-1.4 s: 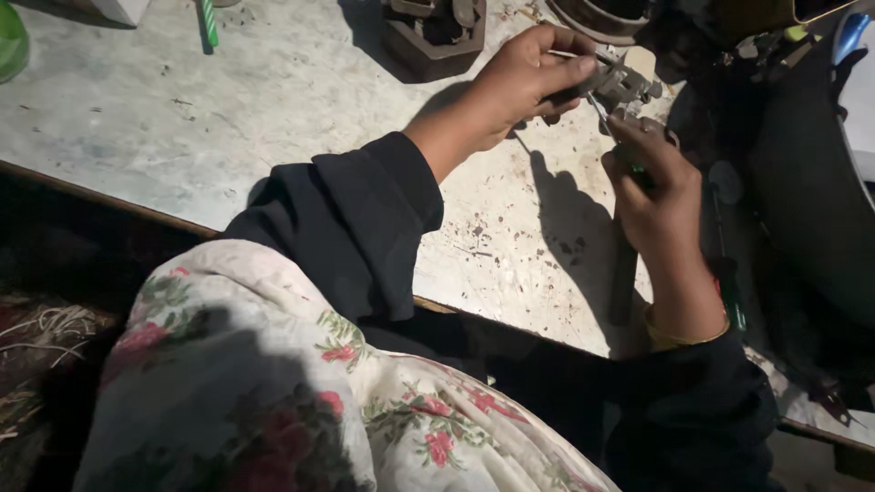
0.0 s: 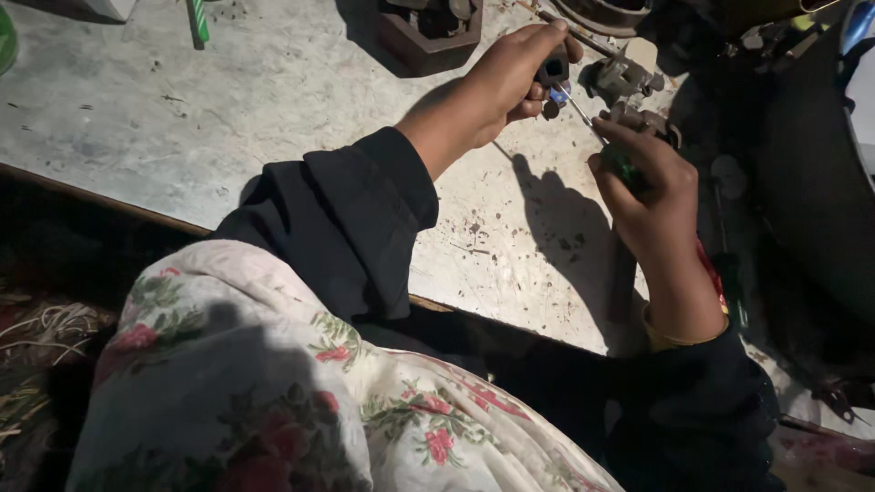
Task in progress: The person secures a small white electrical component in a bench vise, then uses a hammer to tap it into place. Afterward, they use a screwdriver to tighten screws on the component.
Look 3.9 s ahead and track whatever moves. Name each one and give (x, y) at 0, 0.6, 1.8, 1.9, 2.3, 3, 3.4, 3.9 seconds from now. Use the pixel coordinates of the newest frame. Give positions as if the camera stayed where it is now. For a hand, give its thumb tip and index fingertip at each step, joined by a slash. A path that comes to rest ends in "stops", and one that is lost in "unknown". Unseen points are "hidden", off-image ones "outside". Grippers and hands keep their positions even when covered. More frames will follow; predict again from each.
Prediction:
left hand: (558, 28)/(572, 59) (582, 42)/(579, 57) (588, 42)/(593, 54) (583, 49)/(592, 50) (588, 68)/(606, 45) (595, 61)/(579, 62) (585, 47)/(581, 66) (583, 71)/(592, 61)
right hand: (592, 164)/(600, 125) (598, 156)/(601, 123) (615, 144)/(608, 116) (613, 144)/(607, 117) (606, 158)/(602, 120) (596, 156)/(603, 116) stops

